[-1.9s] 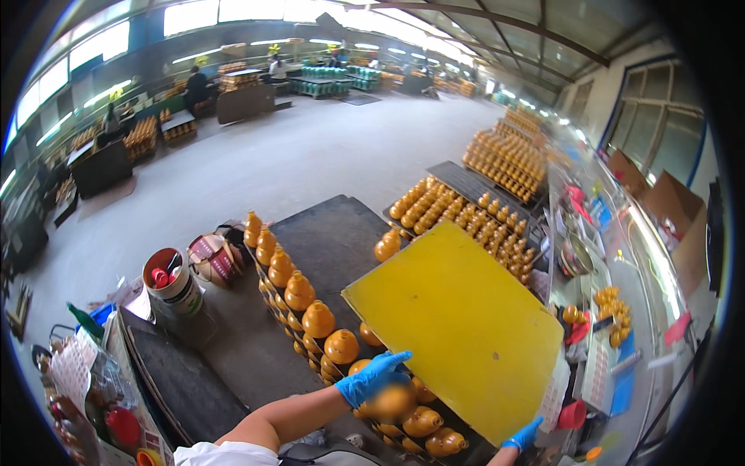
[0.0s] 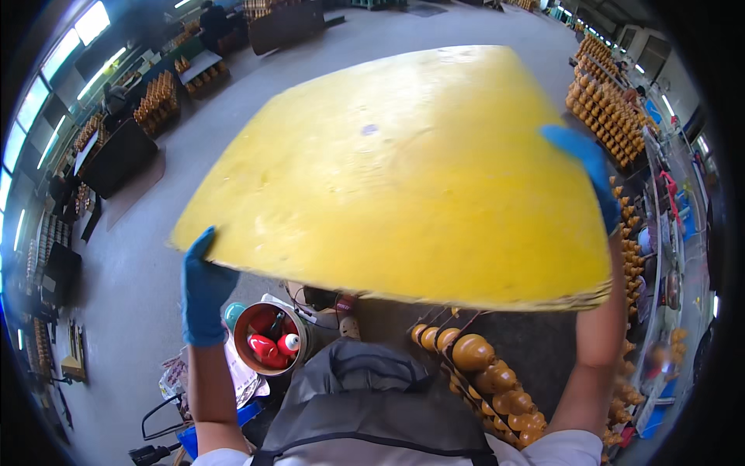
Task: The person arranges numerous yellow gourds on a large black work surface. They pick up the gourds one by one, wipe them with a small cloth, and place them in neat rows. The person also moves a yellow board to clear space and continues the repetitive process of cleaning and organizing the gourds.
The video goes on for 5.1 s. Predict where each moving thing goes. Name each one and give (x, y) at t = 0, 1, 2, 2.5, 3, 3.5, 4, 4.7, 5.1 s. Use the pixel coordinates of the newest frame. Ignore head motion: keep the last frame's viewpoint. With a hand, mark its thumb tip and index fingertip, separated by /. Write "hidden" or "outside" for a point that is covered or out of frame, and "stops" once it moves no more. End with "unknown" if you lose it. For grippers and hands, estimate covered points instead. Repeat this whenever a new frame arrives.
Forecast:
yellow board: (396, 186) (580, 153) (608, 271) (604, 299) (616, 321) (620, 363) (618, 363) (618, 363) hidden
yellow gourd: hidden hidden (609, 326) (609, 326) (609, 326) (609, 326) (609, 326) (609, 329) (600, 298)
left hand: (204, 235)/(219, 220) (366, 132)/(370, 134) (499, 123)/(497, 131) (576, 170)/(573, 173) (619, 258)/(616, 263) (635, 277)/(633, 276) (624, 317)/(620, 319) (632, 343)/(631, 347) (624, 342)/(622, 350)
right hand: (538, 128)/(509, 122) (625, 148)/(621, 150) (614, 273)/(609, 280) (583, 282)/(579, 283) (601, 296)/(596, 296) (610, 341)/(605, 346) (634, 307)/(635, 314) (613, 333)/(616, 339) (606, 308)/(601, 311)

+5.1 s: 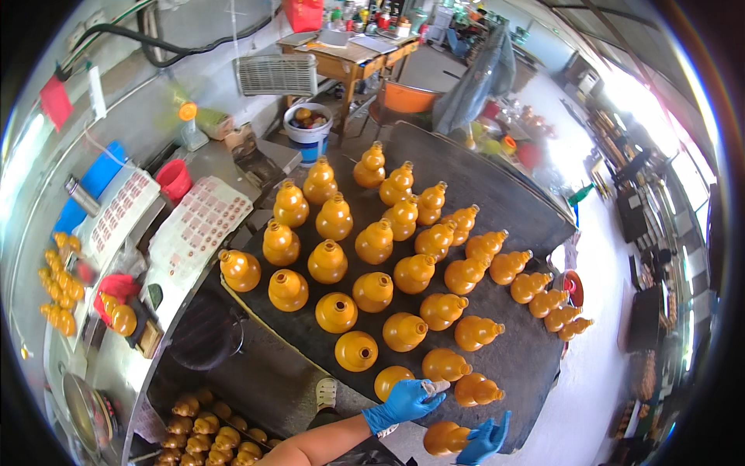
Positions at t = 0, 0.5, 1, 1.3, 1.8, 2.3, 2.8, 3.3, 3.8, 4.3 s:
yellow gourd: (477, 390) (476, 387) (535, 391) (568, 362) (559, 347) stops
yellow gourd: (445, 438) (477, 424) (550, 417) (574, 392) (560, 374) (560, 373) (559, 372) (557, 374) (564, 378) (559, 382)
yellow gourd: (445, 366) (448, 364) (470, 381) (540, 362) (550, 339) stops
yellow gourd: (393, 383) (401, 401) (418, 405) (498, 378) (513, 353) (512, 351) (513, 350) (510, 354) (520, 361) (521, 322)
left hand: (443, 394)/(446, 382) (458, 376)/(453, 357) (475, 382)/(477, 371) (547, 358)/(546, 351) (561, 330)/(560, 322) (561, 326)/(556, 318) (562, 326)/(557, 316) (561, 328)/(557, 320) (557, 337)/(554, 336) (552, 294)/(554, 284)
right hand: (488, 420)/(506, 411) (485, 393)/(499, 382) (548, 389)/(551, 384) (576, 360)/(579, 356) (571, 337)/(572, 335) (573, 335)/(574, 336) (574, 334)/(575, 335) (572, 336)/(573, 336) (583, 356)/(583, 352) (580, 366)/(575, 363)

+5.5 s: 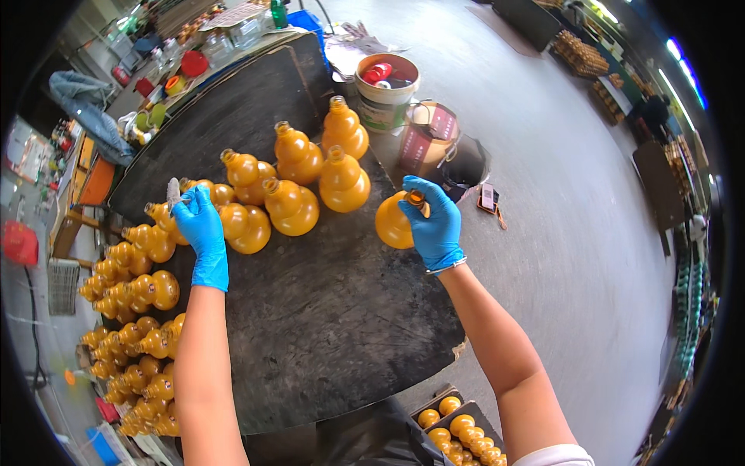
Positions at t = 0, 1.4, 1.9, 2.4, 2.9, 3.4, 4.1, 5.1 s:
yellow gourd: hidden (176, 422) (186, 423) (194, 419) (261, 359) (317, 300) (296, 293) (276, 264)
yellow gourd: (173, 381) (173, 381) (173, 381) (177, 380) (272, 312) (340, 247) stops
yellow gourd: (200, 326) (200, 326) (190, 342) (221, 355) (469, 363) (499, 317) (464, 320) (440, 315)
yellow gourd: (169, 341) (169, 341) (169, 341) (170, 340) (385, 335) (421, 293) (396, 280) (399, 284)
left hand: (196, 187)/(178, 180) (156, 424)/(153, 418) (165, 405)/(153, 394) (174, 388)/(166, 381) (253, 317)/(247, 307) (336, 228)/(326, 222) (252, 242)/(249, 229) (224, 243)/(218, 228)
right hand: (401, 205)/(407, 184) (196, 321)/(182, 306) (150, 340)/(145, 321) (161, 344)/(163, 330) (377, 347)/(387, 329) (428, 294)/(435, 277) (389, 273)/(408, 260) (460, 285)/(454, 278)

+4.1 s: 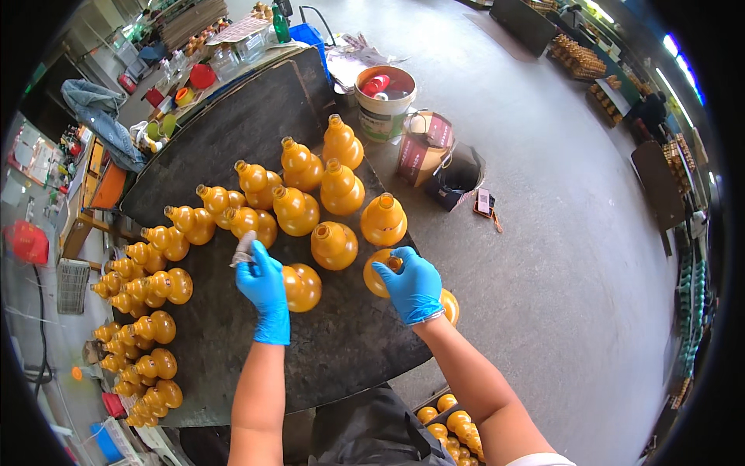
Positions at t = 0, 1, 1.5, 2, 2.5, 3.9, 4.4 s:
yellow gourd: (298, 287) (281, 261) stops
yellow gourd: (445, 308) (423, 303) (419, 309) (312, 310) (312, 308) (328, 305) (332, 299)
left hand: (260, 241)/(257, 230) (236, 242)/(231, 230) (224, 344)/(213, 326) (217, 406)/(204, 393) (217, 431)/(207, 421) (285, 329)/(276, 309) (330, 319)/(307, 278)
right hand: (376, 265)/(393, 255) (439, 276)/(434, 270) (452, 272)/(444, 268) (343, 263)/(335, 259) (341, 242)/(335, 242) (336, 237)/(326, 208) (404, 272)/(406, 252)

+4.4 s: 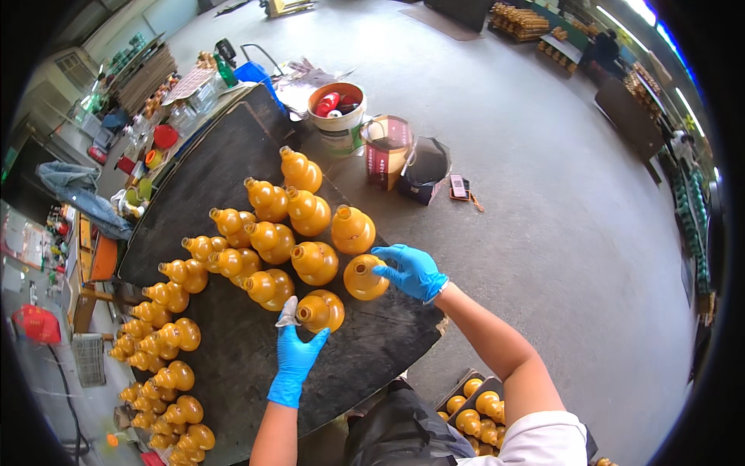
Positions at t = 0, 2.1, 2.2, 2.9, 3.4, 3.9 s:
yellow gourd: (365, 277) (334, 297) stops
yellow gourd: (180, 334) (180, 334) (180, 334) (184, 332) (203, 322) (218, 294)
left hand: (325, 330)/(295, 298) (220, 409)/(198, 398) (211, 419)/(192, 410) (128, 387)/(124, 382) (153, 337)/(149, 329) (161, 324)/(160, 317)
right hand: (378, 271)/(377, 252) (265, 291)/(245, 264) (250, 305)/(232, 279) (177, 329)/(166, 313) (194, 313)/(192, 302) (206, 282)/(206, 273)

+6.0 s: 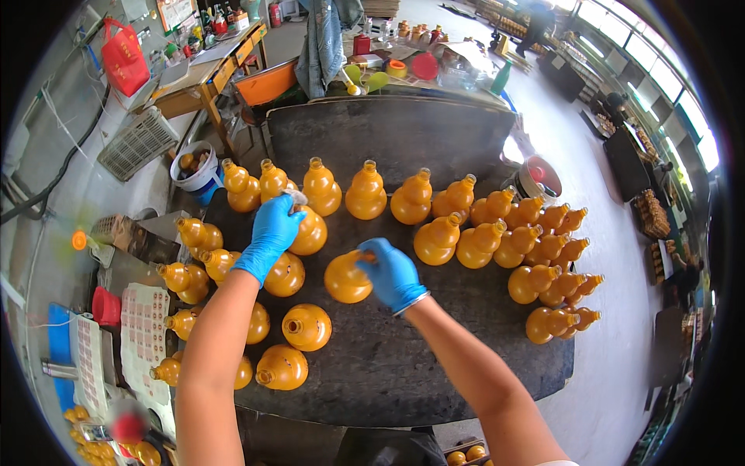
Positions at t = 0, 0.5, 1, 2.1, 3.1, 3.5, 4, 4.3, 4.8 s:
yellow gourd: (348, 277) (389, 237) (384, 236) (372, 232) stops
yellow gourd: (306, 231) (345, 239) (346, 238) (332, 237) stops
yellow gourd: (283, 274) (283, 274) (283, 274) (283, 274) (291, 232) (291, 232) (285, 233) (287, 226) (287, 226)
yellow gourd: (223, 266) (223, 266) (223, 266) (223, 266) (223, 266) (223, 266) (223, 266) (224, 269) (206, 225)
yellow gourd: (199, 235) (199, 235) (199, 235) (200, 238) (253, 230) (256, 230) (247, 229) stops
left hand: (303, 212)/(300, 202) (349, 215)/(347, 202) (350, 209)/(344, 205) (187, 220)/(177, 208) (245, 201)/(234, 196) (250, 199)/(236, 198) (228, 248)/(215, 235) (212, 248)/(207, 244) (195, 200)/(188, 200)
right hand: (360, 264)/(363, 249) (398, 217)/(404, 206) (392, 215)/(399, 204) (262, 267)/(252, 228) (284, 212)/(293, 200) (283, 208)/(295, 199) (275, 210)/(293, 193) (290, 193)/(299, 176) (423, 343)/(420, 334)

